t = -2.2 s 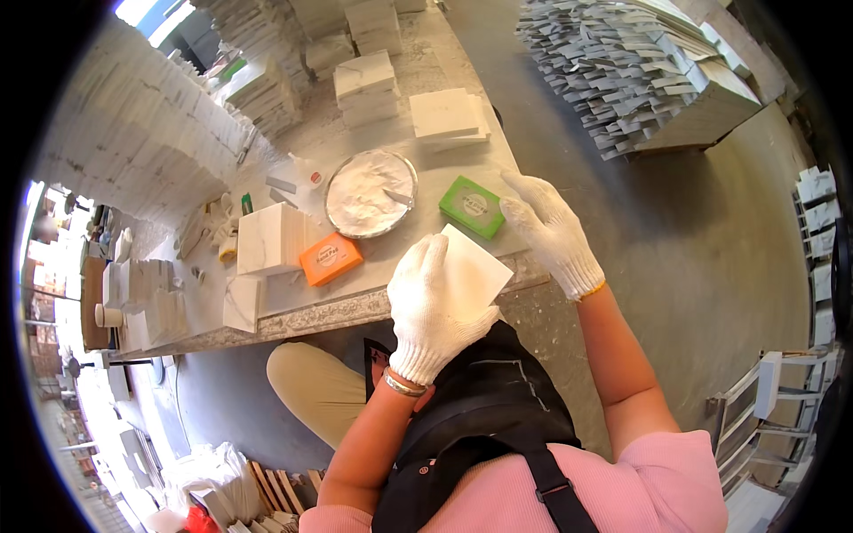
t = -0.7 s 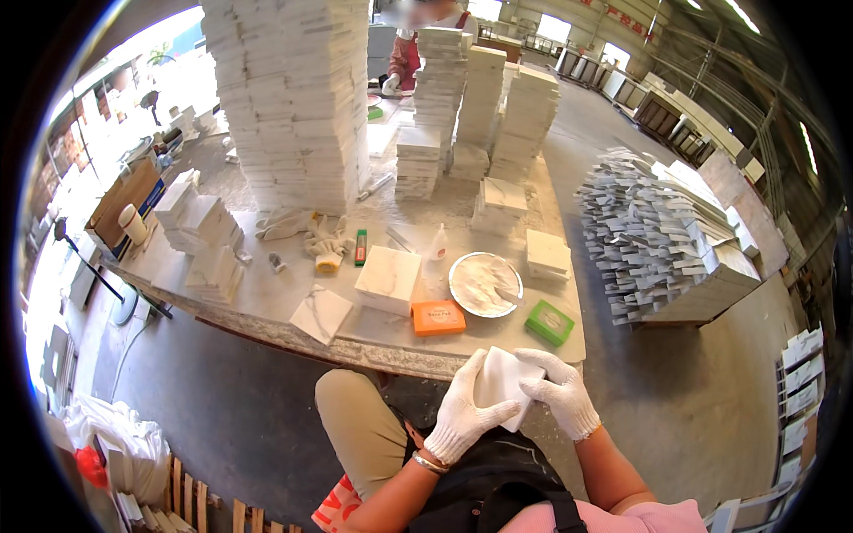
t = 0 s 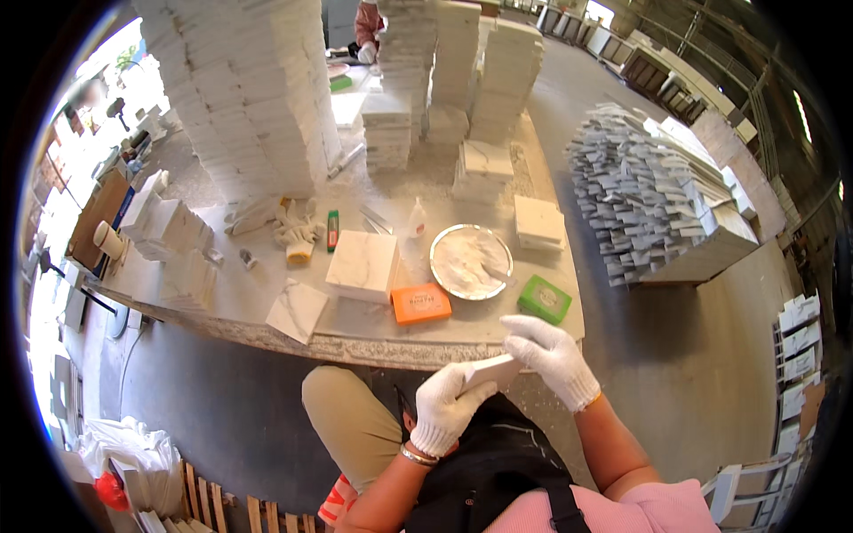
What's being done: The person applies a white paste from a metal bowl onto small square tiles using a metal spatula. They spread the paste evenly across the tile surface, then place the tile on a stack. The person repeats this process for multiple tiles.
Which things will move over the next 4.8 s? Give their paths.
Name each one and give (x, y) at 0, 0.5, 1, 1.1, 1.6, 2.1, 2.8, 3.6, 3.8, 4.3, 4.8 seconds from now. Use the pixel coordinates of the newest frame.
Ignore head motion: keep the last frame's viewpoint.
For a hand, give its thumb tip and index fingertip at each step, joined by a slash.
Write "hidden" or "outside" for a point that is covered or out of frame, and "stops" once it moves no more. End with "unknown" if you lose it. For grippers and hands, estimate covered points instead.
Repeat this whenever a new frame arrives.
white square marble tile: (493, 370) (492, 374) (497, 383) (497, 383) (506, 390) (516, 394) (530, 372) (507, 361) (495, 351) (485, 335) (503, 347)
left hand: (493, 386)/(482, 372) (485, 378)/(482, 357) (485, 382)/(487, 360) (485, 382)/(488, 361) (491, 384)/(497, 370) (511, 394)/(508, 380) (462, 375)/(475, 371) (491, 369)/(494, 351) (482, 354)/(482, 337) (472, 337)/(475, 321) (488, 363)/(495, 351)
right hand: (512, 343)/(506, 324) (562, 338)/(546, 327) (542, 336)/(551, 300) (569, 330)/(571, 304) (551, 327)/(539, 309) (527, 385)/(518, 362) (551, 353)/(540, 349) (531, 353)/(523, 343) (519, 343)/(514, 331) (513, 324)/(504, 317) (530, 340)/(520, 337)

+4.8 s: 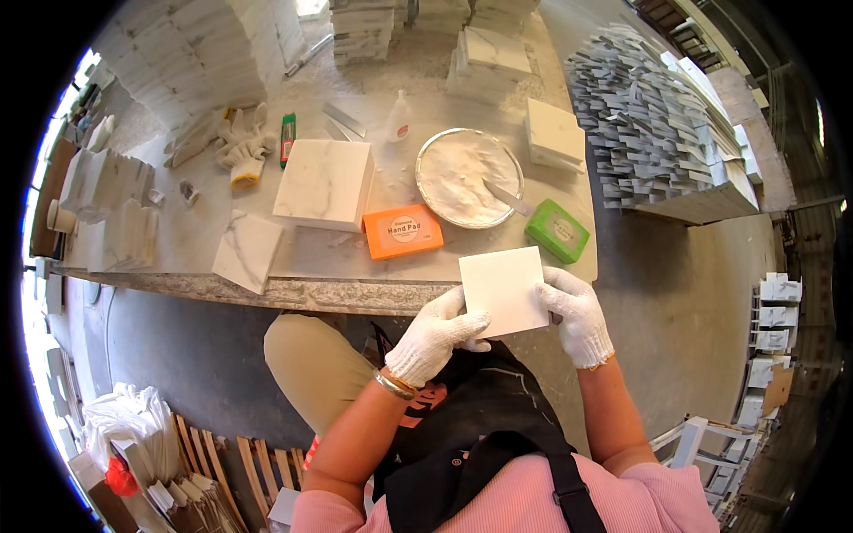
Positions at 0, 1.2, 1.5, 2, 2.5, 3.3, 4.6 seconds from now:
white square marble tile: (505, 292) (467, 261) (473, 264) stops
metal spatula: (508, 200) (513, 191) (507, 193) (505, 199) (501, 217) (506, 236) (491, 229)
left hand: (488, 315)/(492, 292) (446, 259)/(456, 243) (450, 258)/(461, 248) stops
right hand: (539, 287)/(524, 278) (546, 203)/(535, 192) (538, 200)/(527, 193) (538, 204)/(524, 197) (534, 225)/(521, 213) (532, 261)/(529, 238) (521, 255)/(513, 234)

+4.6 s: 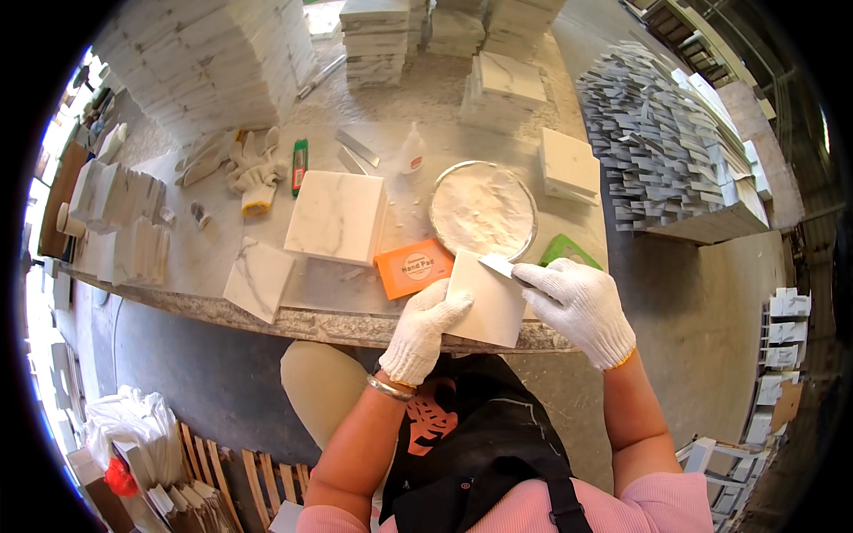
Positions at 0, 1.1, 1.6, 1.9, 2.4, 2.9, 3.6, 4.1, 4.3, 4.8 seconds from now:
white square marble tile: (486, 300) (487, 299) (484, 299) (484, 300) (486, 302) (487, 311) (368, 233) (349, 220) stops
metal spatula: (504, 268) (527, 256) (525, 220) stops
left hand: (466, 296)/(478, 285) (465, 294)/(477, 282) (471, 295)/(482, 281) (477, 295)/(489, 284) (480, 296)/(490, 280) (464, 302)/(482, 281) (313, 280)/(343, 259) (337, 298)/(372, 314) (355, 306)/(381, 328) (374, 315)/(389, 299)
right hand: (532, 293)/(525, 271) (552, 280)/(546, 258) (518, 197)/(518, 181) (439, 155)/(439, 122) (478, 155)/(479, 129) (543, 327)/(526, 316) (429, 245)/(421, 247) (409, 222)/(404, 231) (412, 224)/(412, 237) (450, 164)/(454, 153)

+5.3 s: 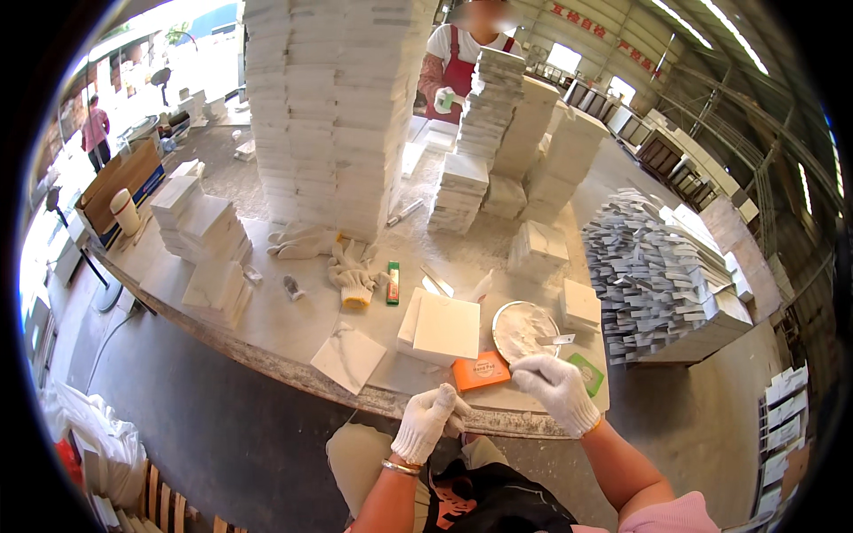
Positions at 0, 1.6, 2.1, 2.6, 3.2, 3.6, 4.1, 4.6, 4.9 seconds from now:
left hand: (449, 385)/(466, 410) (466, 390)/(469, 396) (461, 391)/(463, 395) (442, 397)/(453, 399) (268, 402)/(289, 393) (299, 509)/(297, 508) (325, 517)/(321, 519) (325, 515)/(323, 519) (319, 530)/(316, 532)
right hand: (521, 376)/(518, 369) (534, 415)/(526, 427) (533, 412)/(526, 427) (531, 419)/(523, 434) (527, 424)/(518, 440) (526, 423)/(519, 436) (536, 416)/(529, 427) (538, 414)/(532, 425) (540, 433)/(533, 445)

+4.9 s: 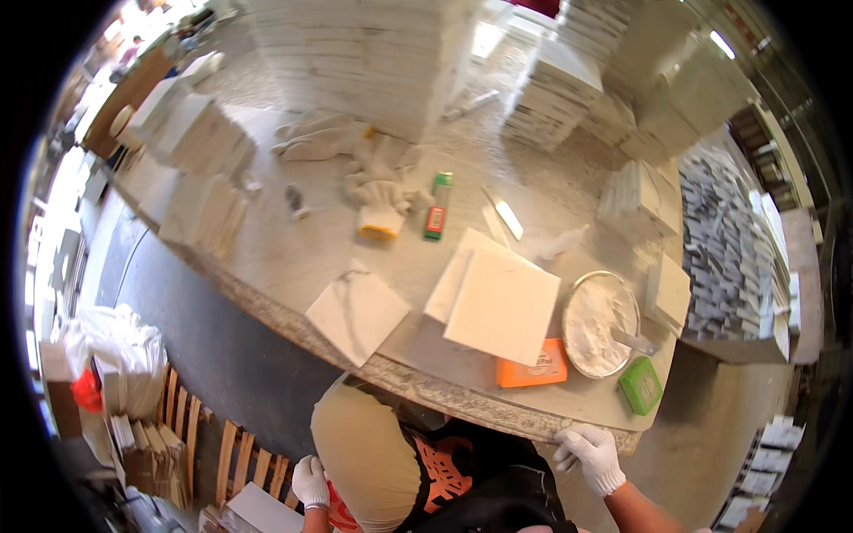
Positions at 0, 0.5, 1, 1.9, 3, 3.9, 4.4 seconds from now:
small white glue bottle: (561, 244) (561, 244) (561, 244) (581, 207) (363, 273) (520, 407) (609, 478)
crumpled white glove rag with yellow cuff: (384, 189) (384, 189) (384, 189) (384, 189) (395, 185) (593, 393) (647, 477)
left hand: (317, 459)/(314, 459) (326, 446)/(325, 444) (258, 425)/(254, 415) (399, 332)/(375, 272) (370, 289)/(361, 267) (524, 454)/(523, 401) (599, 508)/(611, 471)
right hand: (571, 434)/(558, 440) (561, 431)/(548, 435) (604, 403)/(594, 400) (563, 236)/(564, 223) (370, 147)/(346, 145) (661, 396)/(643, 364) (688, 501)/(664, 484)

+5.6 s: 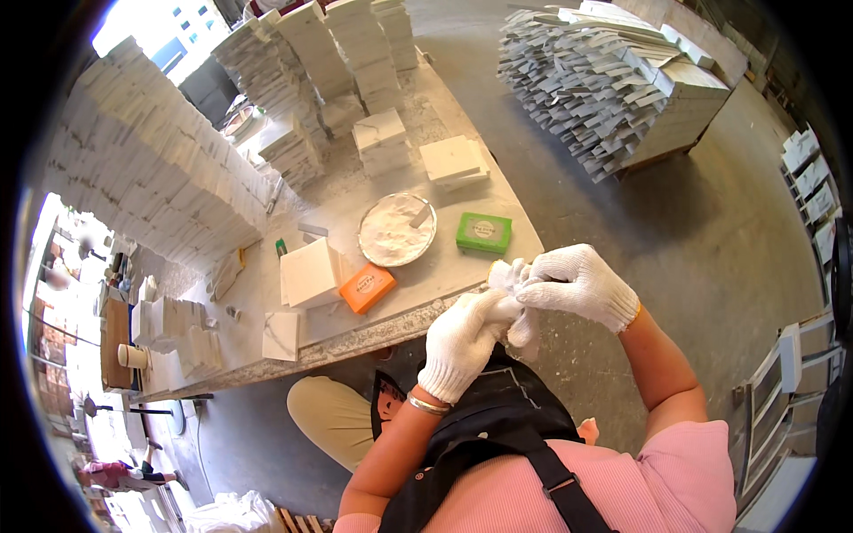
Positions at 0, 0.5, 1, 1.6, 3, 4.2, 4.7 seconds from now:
small white glue bottle: (503, 309) (525, 327) (526, 311) (525, 305) (531, 315) (475, 304) (427, 317)
crumpled white glove rag with yellow cuff: (516, 293) (546, 310) (547, 305) (534, 298) (545, 313) (544, 256) (477, 235)
left hand: (505, 324)/(502, 292) (508, 305)/(539, 304) (515, 303)/(525, 285) (523, 311)/(522, 284) (541, 331)/(536, 293) (489, 318)/(479, 285) (437, 324)/(422, 296)
right hand: (528, 295)/(530, 295) (547, 289)/(551, 295) (551, 273)/(560, 285) (555, 269)/(561, 282) (547, 282)/(554, 293) (588, 236)/(573, 243) (528, 211)/(523, 210)

